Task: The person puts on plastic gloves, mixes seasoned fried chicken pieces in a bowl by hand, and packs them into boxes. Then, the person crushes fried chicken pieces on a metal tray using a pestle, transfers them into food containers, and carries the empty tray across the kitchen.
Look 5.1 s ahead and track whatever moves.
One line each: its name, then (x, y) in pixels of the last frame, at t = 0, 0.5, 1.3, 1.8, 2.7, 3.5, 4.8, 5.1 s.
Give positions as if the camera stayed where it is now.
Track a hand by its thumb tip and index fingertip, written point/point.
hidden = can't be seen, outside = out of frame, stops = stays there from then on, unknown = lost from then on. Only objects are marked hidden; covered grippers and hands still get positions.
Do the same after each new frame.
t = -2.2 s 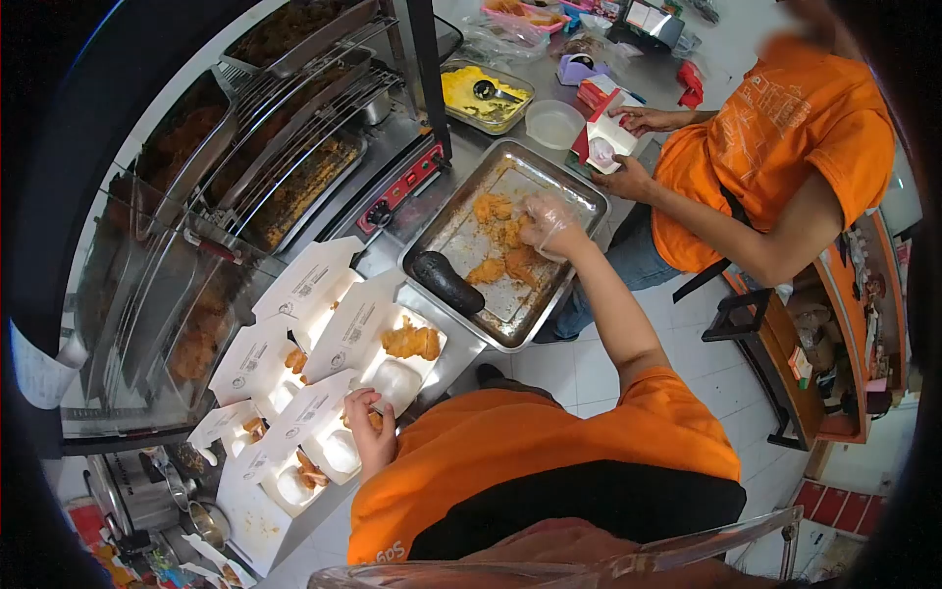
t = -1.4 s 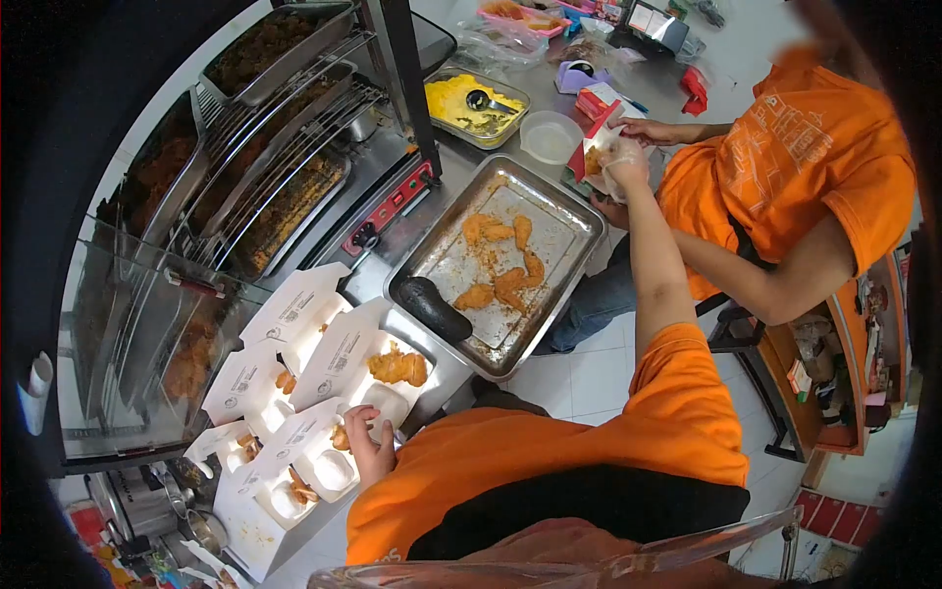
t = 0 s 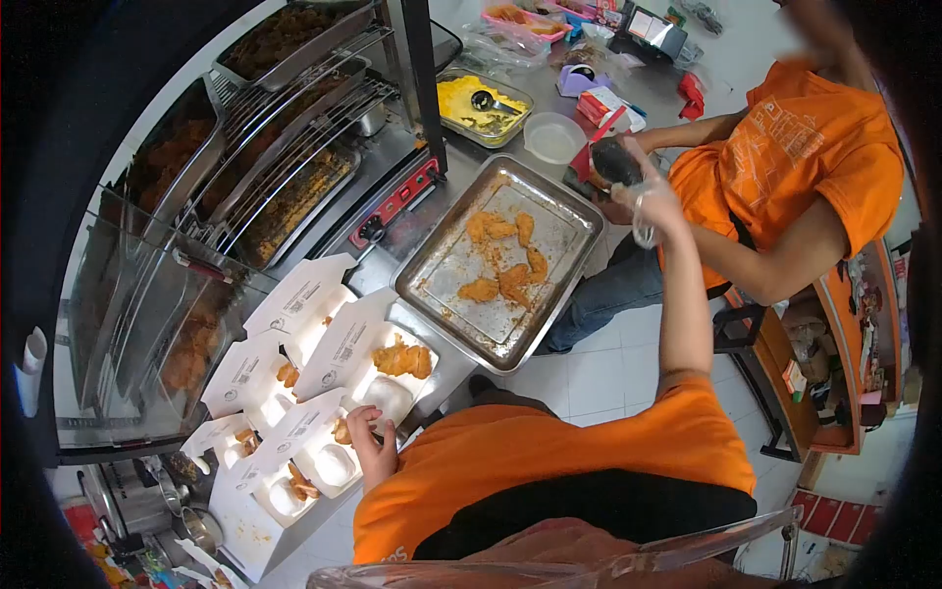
black stone pestle: (617, 163) (608, 158) (600, 163) (597, 159) (594, 170) (579, 205) (466, 327) (466, 327)
left hand: (389, 425)/(378, 415) (399, 413)/(390, 404) (409, 418)/(398, 408) (414, 395)/(406, 383) (427, 402)/(419, 389) (426, 396)/(419, 382) (479, 345)/(488, 358) (472, 356)/(472, 357)
right hand: (615, 190)/(627, 145) (611, 168)/(608, 141) (600, 170)/(599, 165) (610, 175)/(594, 157) (603, 182)/(591, 164) (592, 217)/(588, 175) (588, 161)/(589, 159) (582, 165)/(586, 163)

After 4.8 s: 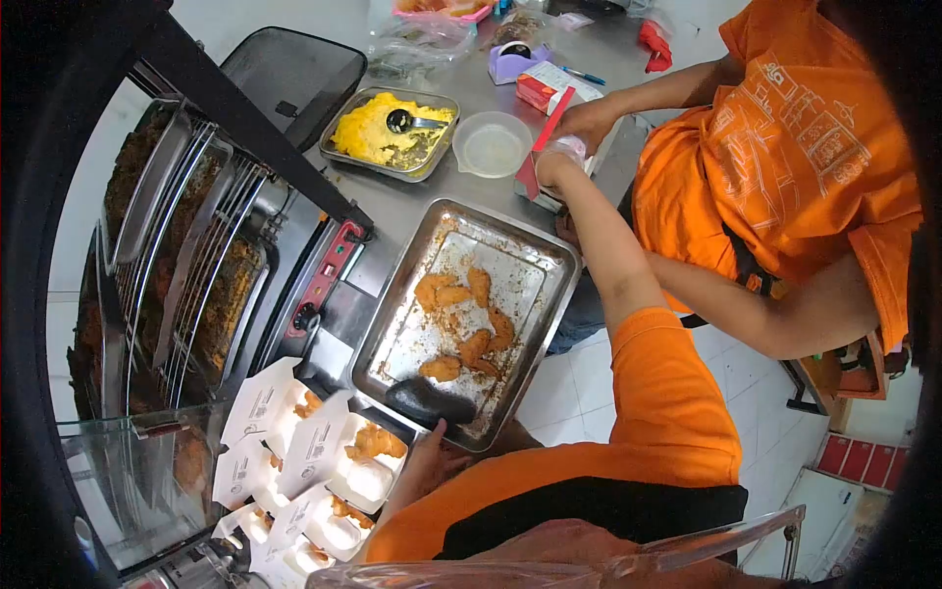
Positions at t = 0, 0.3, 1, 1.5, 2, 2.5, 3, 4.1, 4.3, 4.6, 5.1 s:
metal tray: (467, 321) (466, 319) (466, 321) (464, 321) (459, 326) (451, 337) stops
large kitchen knife: hidden hidden hidden hidden hidden hidden hidden (206, 573) (205, 542) (205, 562) outside
fried chicken piece: hidden hidden (542, 175) (541, 186) (542, 202) stops
left hand: (441, 421)/(458, 427) (438, 430)/(441, 427) (435, 429)/(437, 429) (435, 429)/(436, 430) (435, 426)/(437, 427) (448, 461)/(447, 453) (408, 480)/(417, 471) outside outside outside (323, 579)/(318, 578)
right hand: (536, 170)/(539, 164) (531, 174)/(537, 168) (542, 182)/(545, 167) (562, 181)/(556, 178) (498, 321)/(505, 308) (471, 333)/(469, 309) (446, 350)/(435, 328) (223, 578)/(217, 569) (222, 548)/(215, 536) (221, 567)/(217, 558) outside

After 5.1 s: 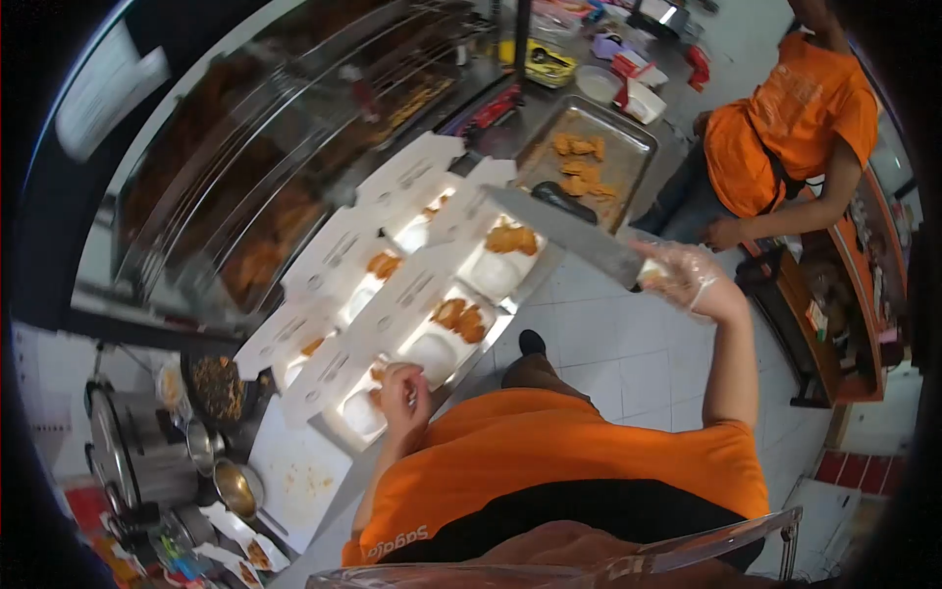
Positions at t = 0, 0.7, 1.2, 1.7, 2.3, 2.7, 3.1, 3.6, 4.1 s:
large kitchen knife: (586, 243) (655, 156) (654, 150) (638, 155) (660, 158) (667, 161) (678, 174) (661, 193) (577, 184)
left hand: (422, 378)/(418, 373) (568, 197)/(565, 190) (572, 180)/(571, 176) (572, 175)/(568, 174) (567, 175)/(572, 173) (569, 207)/(571, 200) (568, 217)/(565, 209) (561, 217)/(557, 210) (557, 217)/(554, 209)
right hand: (651, 289)/(632, 243) (702, 195)/(676, 170) (687, 187)/(674, 168) (660, 200)/(651, 183) (684, 194)/(666, 175) (700, 193)/(677, 176) (708, 210)/(699, 187) (696, 234)/(685, 216) (594, 215)/(580, 193)

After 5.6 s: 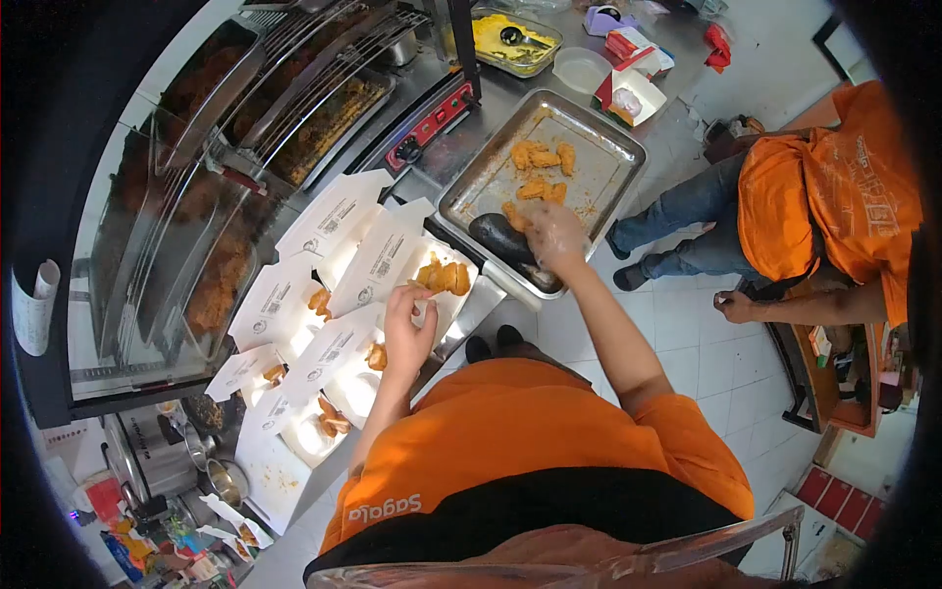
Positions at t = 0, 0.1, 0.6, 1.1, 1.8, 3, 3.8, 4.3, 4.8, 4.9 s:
fried chicken piece: (517, 218) (516, 218) (527, 208) (537, 210) (561, 200) (647, 89) (638, 78) stops
fried chicken piece: (531, 190) (531, 190) (531, 190) (531, 190) (531, 190) (531, 190) (531, 190) (544, 174) (650, 91) (649, 94)
left hand: (431, 304)/(429, 296) (434, 304)/(430, 296) (434, 307)/(431, 297) (438, 301)/(437, 292) (439, 305)/(438, 298) (498, 265)/(495, 260) (495, 269)/(493, 261) stops
right hand: (534, 225)/(520, 212) (528, 223)/(517, 211) (545, 207)/(540, 199) (549, 201)/(538, 193) (572, 193)/(575, 187) (650, 97)/(659, 96) (536, 193)/(532, 182) (542, 183)/(532, 174) (656, 89)/(663, 98) (652, 90)/(663, 100)

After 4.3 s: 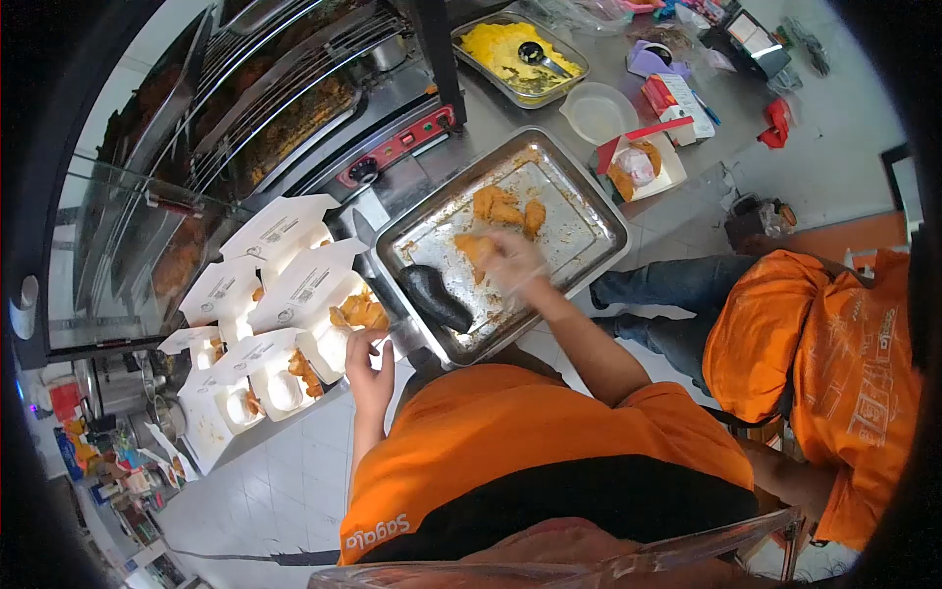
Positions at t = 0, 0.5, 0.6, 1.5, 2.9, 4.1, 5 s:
black stone pestle: (436, 297) (436, 297) (436, 297) (436, 297) (357, 214) (367, 222) (367, 222)
fried chicken piece: (474, 252) (666, 165) (663, 167) hidden hidden hidden hidden
left hand: (386, 344)/(385, 337) (392, 342)/(391, 334) (391, 343)/(390, 335) (334, 399)/(329, 395) (335, 427)/(329, 424) (287, 376)/(284, 372) (198, 362)/(189, 356)
right hand: (475, 257)/(473, 239) (674, 164)/(682, 175) (671, 163)/(682, 177) (491, 273)/(502, 258) (379, 223)/(367, 191) (490, 231)/(502, 199) (498, 198)/(499, 187)

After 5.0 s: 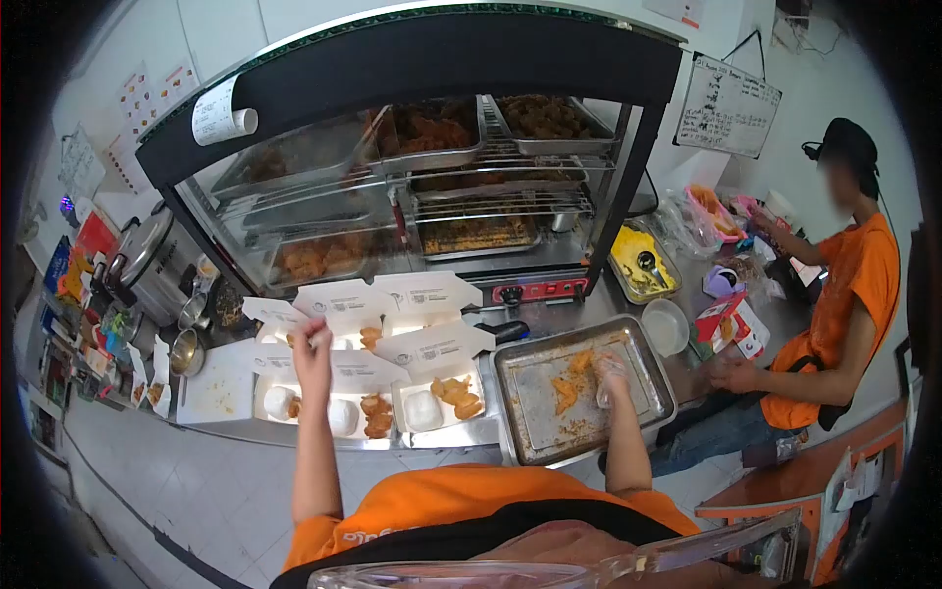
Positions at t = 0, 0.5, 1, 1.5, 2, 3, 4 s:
metal tray: (583, 390) (583, 390) (583, 390) (583, 390) (583, 390) (582, 395) (219, 511)
handful of fried chicken pieces: (584, 362) (591, 281) hidden hidden hidden hidden hidden
fried chicken piece: (565, 392) (565, 392) (565, 392) (565, 392) (569, 329) hidden hidden
left hand: (327, 335)/(321, 325) (325, 431)/(317, 422) (323, 443)/(315, 436) (321, 432)/(315, 424) (342, 418)/(335, 407) (530, 439)/(514, 439) (213, 568)/(209, 559)
right hand: (595, 357)/(596, 351) (606, 264)/(608, 259) (549, 103)/(568, 90) (560, 291)/(565, 291) (565, 328)/(569, 323) (661, 379)/(669, 380) (269, 453)/(282, 443)

